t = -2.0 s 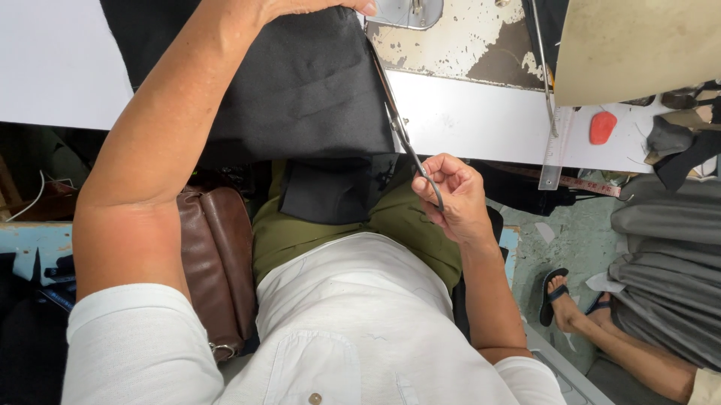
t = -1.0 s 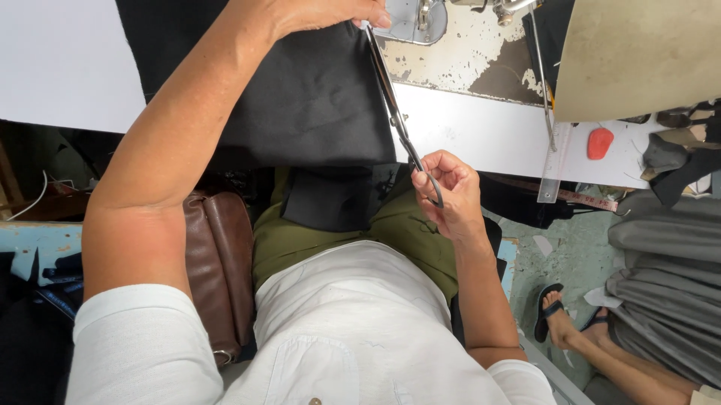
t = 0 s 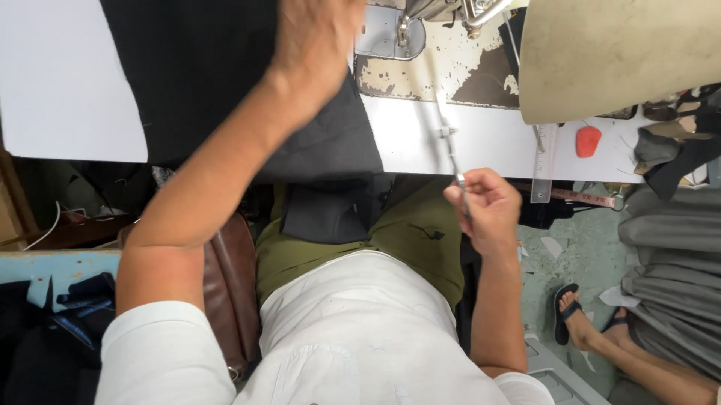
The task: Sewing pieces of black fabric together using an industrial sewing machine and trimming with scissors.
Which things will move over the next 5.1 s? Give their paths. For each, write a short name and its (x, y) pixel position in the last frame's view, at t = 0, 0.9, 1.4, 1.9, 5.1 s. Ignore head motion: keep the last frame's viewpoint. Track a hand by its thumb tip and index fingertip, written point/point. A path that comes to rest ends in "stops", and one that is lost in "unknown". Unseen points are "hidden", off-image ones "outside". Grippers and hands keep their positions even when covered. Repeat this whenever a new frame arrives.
large metal scissors: (449, 142) (483, 105) (486, 99) stops
large black fabric piece: (269, 98) (250, 70) (266, 74) (260, 82) (268, 90)
right hand: (449, 186)/(459, 188) (475, 131)/(486, 110) (349, 155)/(361, 114) (337, 146)/(372, 78) (321, 130)/(346, 73)

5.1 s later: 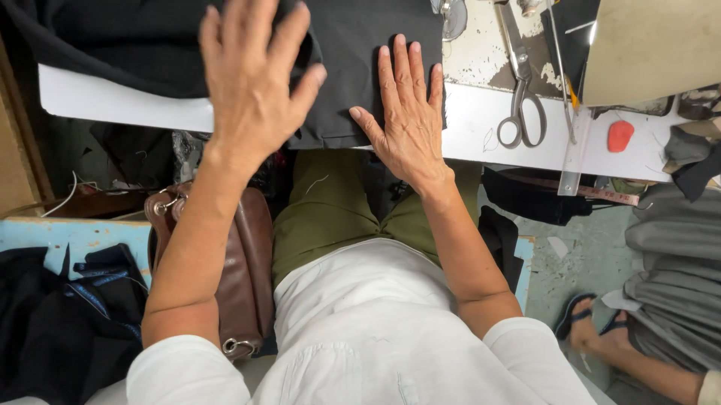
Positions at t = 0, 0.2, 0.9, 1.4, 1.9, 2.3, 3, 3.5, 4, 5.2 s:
large black fabric piece: (304, 62) (282, 54) (308, 66) (306, 68) (277, 58) (272, 53) (277, 59) (279, 78) (274, 54) (276, 1)
left hand: (297, 60)/(284, 21) (318, 71)/(319, 20) unknown
right hand: (351, 107)/(382, 49) (321, 161)/(336, 89) (322, 174)/(346, 102) (322, 183)/(336, 113) (329, 173)/(351, 104) (382, 91)/(390, 42) (370, 81)/(398, 20) (492, 57)/(492, 80) (448, 16)/(451, 11) outside

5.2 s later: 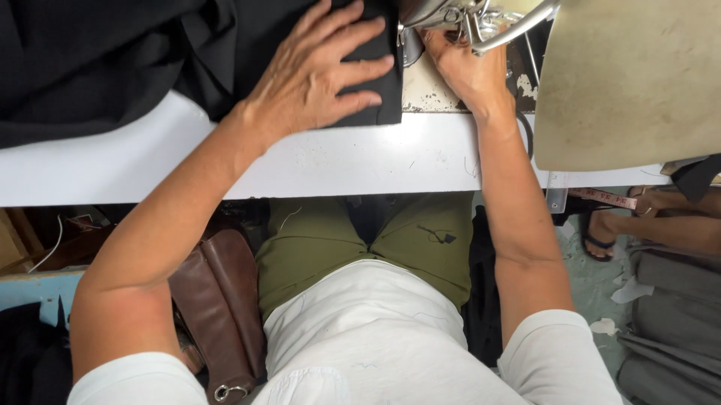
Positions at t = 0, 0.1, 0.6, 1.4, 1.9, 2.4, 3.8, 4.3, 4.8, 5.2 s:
large black fabric piece: (214, 56) (215, 55) (222, 59) (220, 56) (230, 58) (238, 59) (230, 71) (237, 83) (233, 71) (237, 62)
left hand: (376, 100)/(389, 64) (376, 103)/(389, 68) (371, 99)/(384, 62) (375, 103)/(388, 70) (380, 100)/(394, 67) (380, 97)/(395, 64) (369, 96)/(387, 68) (376, 114)/(387, 91) (373, 137)/(401, 116) (369, 139)/(397, 118)
right hand: (429, 20)/(431, 18) (434, 24)/(443, 40) (444, 29)/(451, 52) (441, 25)/(451, 48) (442, 30)/(459, 51) (445, 35)/(467, 50) (421, 27)/(429, 31) unknown

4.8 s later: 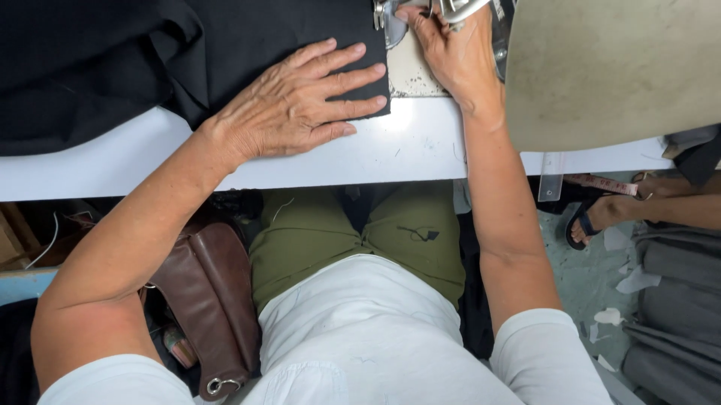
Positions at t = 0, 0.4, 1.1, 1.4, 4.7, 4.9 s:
large metal scissors: (500, 56) (500, 56) (500, 56) (500, 56) (379, 168) (371, 192)
large black fabric piece: (203, 58) (207, 48) (210, 56) (214, 57) (130, 58) (136, 115)
left hand: (354, 126)/(383, 103) (351, 127)/(380, 105) (350, 126)/(378, 98) (322, 84)/(362, 96) (288, 40)/outside (296, 86)/(276, 25)
right hand: (405, 5)/(412, 6) (417, 9)/(402, 9) (416, 21)/outside (406, 109)/(377, 99) (415, 207)/(406, 214) (407, 238)/(403, 237)

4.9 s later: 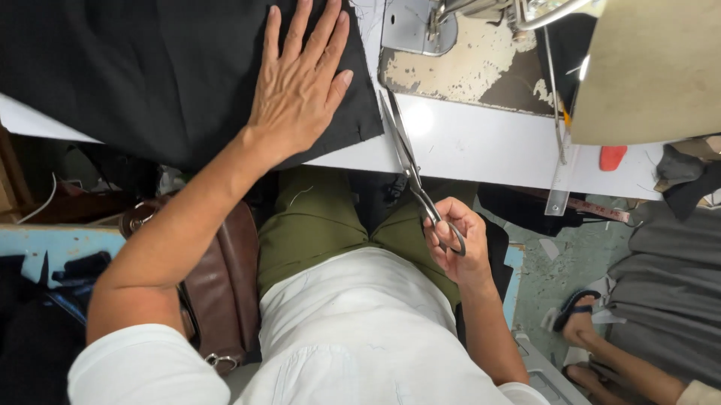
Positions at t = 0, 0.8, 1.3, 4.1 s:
large metal scissors: (412, 175) (390, 157) (386, 147) hidden
large black fabric piece: (203, 73) (203, 99) (200, 89) (340, 107)
left hand: (352, 72)/(348, 12) (344, 97)/(336, 38) (344, 97)/(335, 38) (229, 34)/outside
right hand: (438, 223)/(429, 225) (405, 196)/(406, 202) (400, 188)/(403, 195) (493, 99)/(507, 95)

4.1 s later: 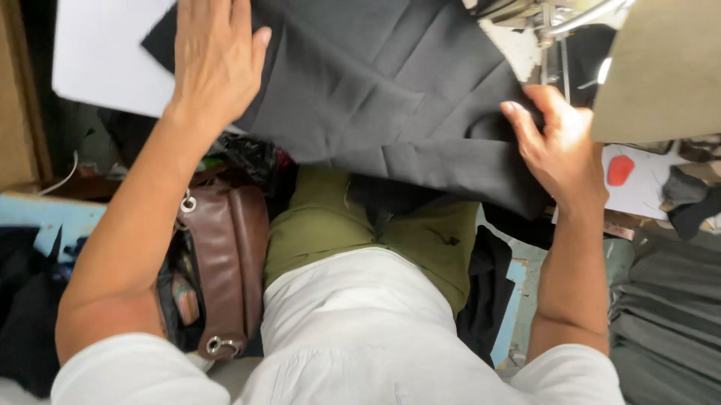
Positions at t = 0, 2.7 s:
large black fabric piece: (366, 101) (293, 83)
left hand: (270, 25)/outside outside/(444, 3)

